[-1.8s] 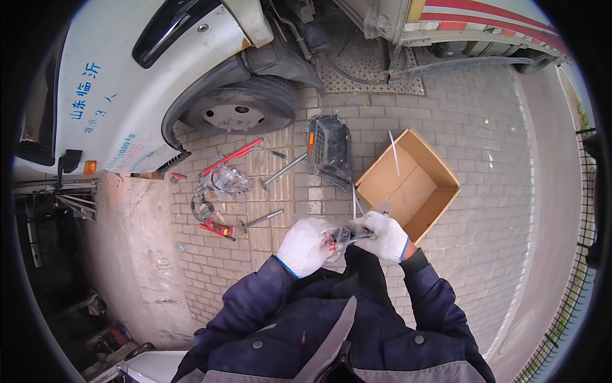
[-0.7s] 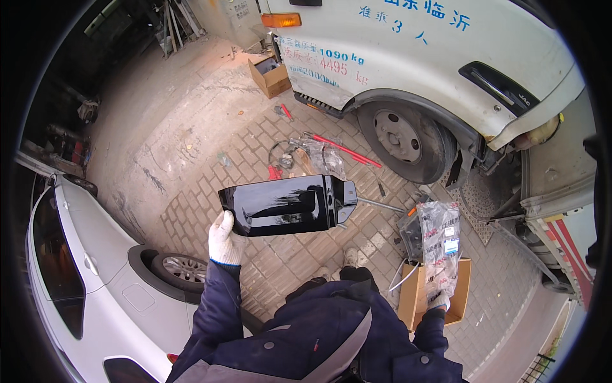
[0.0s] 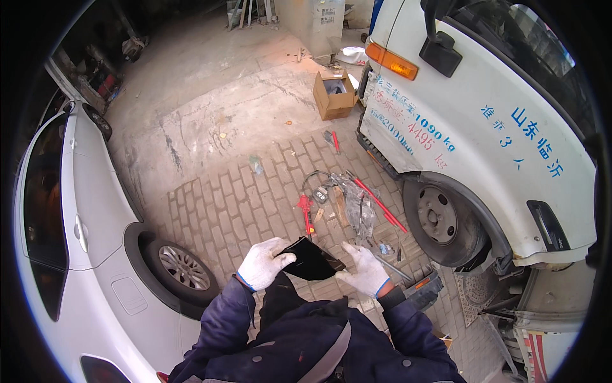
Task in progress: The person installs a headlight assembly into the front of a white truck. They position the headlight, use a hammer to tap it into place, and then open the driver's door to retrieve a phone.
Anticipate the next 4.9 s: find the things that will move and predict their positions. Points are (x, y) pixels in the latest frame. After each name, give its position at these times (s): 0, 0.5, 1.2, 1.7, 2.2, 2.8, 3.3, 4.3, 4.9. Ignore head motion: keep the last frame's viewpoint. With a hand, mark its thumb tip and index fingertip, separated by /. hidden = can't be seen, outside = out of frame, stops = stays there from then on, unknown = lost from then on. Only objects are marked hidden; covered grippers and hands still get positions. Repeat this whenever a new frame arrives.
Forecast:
glossy black corner trim panel: (311, 260) (286, 166) (340, 101) (368, 99) (368, 94) (370, 89) (372, 85) (371, 84) (368, 89)
left hand: (292, 258)/(288, 249) (268, 153)/(272, 134) (329, 85)/(330, 86) (361, 84)/(362, 86) (363, 83)/(361, 85) (367, 82)/(357, 81) (367, 81)/(357, 76) (366, 76)/(362, 78) (359, 82)/(358, 80)
right hand: (340, 274)/(346, 245) (295, 186)/(299, 179) (340, 115)/(345, 114) (360, 110)/(367, 111) (362, 101)/(367, 109) (364, 95)/(368, 102) (366, 91)/(374, 97) (366, 90)/(374, 97) (364, 95)/(373, 98)

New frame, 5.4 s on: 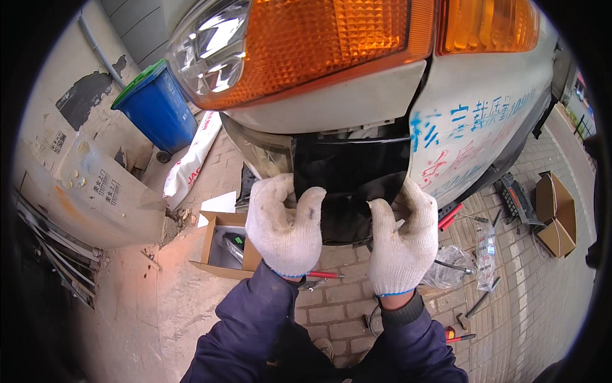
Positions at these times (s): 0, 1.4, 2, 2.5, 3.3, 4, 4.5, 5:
glossy black corner trim panel: (349, 182) (347, 199) (384, 171) (423, 193) (417, 205) (380, 204) (368, 260) (468, 291)
left hand: (316, 185)/(292, 179) (342, 189)/(322, 154) (354, 241)/(353, 210) (356, 243)/(355, 216) (361, 251)/(364, 229) (347, 256)/(346, 225) (366, 298)/(380, 282) (330, 165)/(332, 147)
right hand: (374, 204)/(401, 177) (412, 183)/(432, 154) (442, 208)/(474, 177) (442, 234)/(473, 214) (435, 226)/(467, 207) (447, 211)/(478, 178) (435, 238)/(442, 203) (492, 282)/(493, 280)

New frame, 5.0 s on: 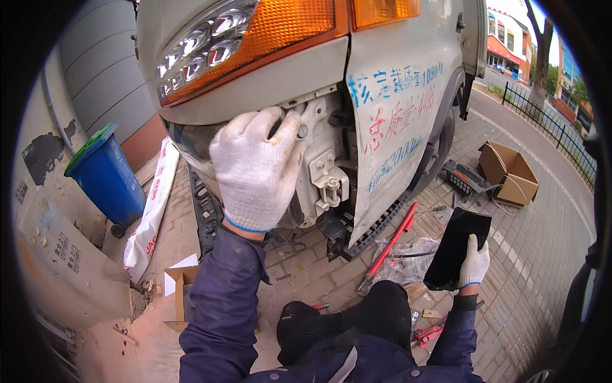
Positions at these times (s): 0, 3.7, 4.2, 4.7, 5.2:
glossy black corner trim panel: (456, 247) (446, 359) (446, 359) (446, 359) hidden
claw hammer with metal handle: hidden (451, 222) (451, 235) (462, 219) (446, 271)
right hand: (473, 232)/(473, 233) (441, 251)/(438, 247) (440, 246)/(438, 246) (472, 201)/(474, 197) (471, 232)/(451, 243)

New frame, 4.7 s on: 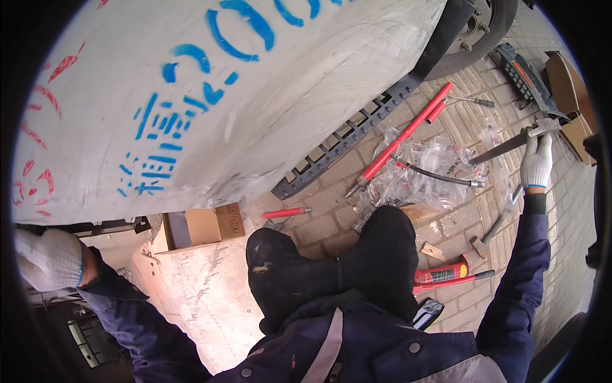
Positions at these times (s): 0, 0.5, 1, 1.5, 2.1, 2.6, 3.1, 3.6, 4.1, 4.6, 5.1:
claw hammer with metal handle: (512, 144) (428, 283) (169, 272) (73, 254) (73, 252) (64, 295) hidden (76, 292) (80, 302) (111, 252) (120, 228)
right hand: (534, 133)/(538, 128) (494, 270)/(452, 251) (64, 302)/(90, 266) unknown

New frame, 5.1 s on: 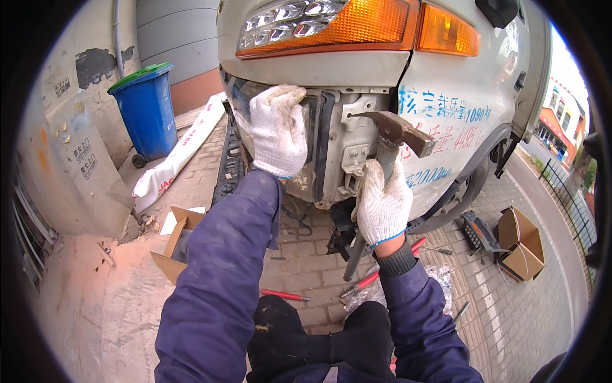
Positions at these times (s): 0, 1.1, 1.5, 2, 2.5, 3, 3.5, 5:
glossy black corner trim panel: hidden hidden outside outside (430, 382) (412, 251) (335, 149) (359, 132)
claw hammer with metal handle: (377, 190) (390, 319) (404, 320) stops
left hand: (293, 108)/(301, 93) (334, 110)/(329, 83) unknown
right hand: (372, 161)/(372, 157) (409, 327)/(412, 328) (429, 352)/(426, 349) outside (438, 382)/(436, 382) (426, 253)/(421, 243) (367, 152)/(385, 128) (393, 159)/(425, 122)

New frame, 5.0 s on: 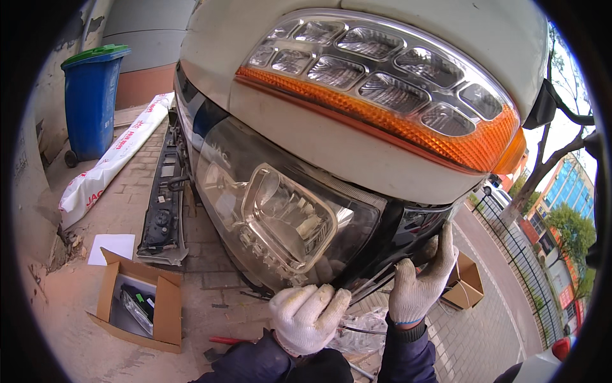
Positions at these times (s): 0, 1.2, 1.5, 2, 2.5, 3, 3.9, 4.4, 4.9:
glossy black corner trim panel: (394, 244) (384, 255) (380, 252) (381, 256) (377, 256) (372, 256) (380, 255) (390, 250) (391, 245)
left hand: (339, 307)/(341, 291) (331, 325)/(341, 298) (333, 321)/(342, 297) (349, 310)/(343, 299) (352, 308)/(338, 311) (352, 306)/(334, 313) (353, 306)/(340, 305) (347, 303)/(341, 296) (338, 312)/(337, 294)
right hand: (405, 259)/(447, 225) (454, 267)/(466, 240) (442, 263)/(465, 234) (440, 262)/(462, 234) (445, 268)/(461, 242) (436, 267)/(464, 239) (435, 259)/(463, 232) (427, 258)/(458, 235) (404, 250)/(447, 229)

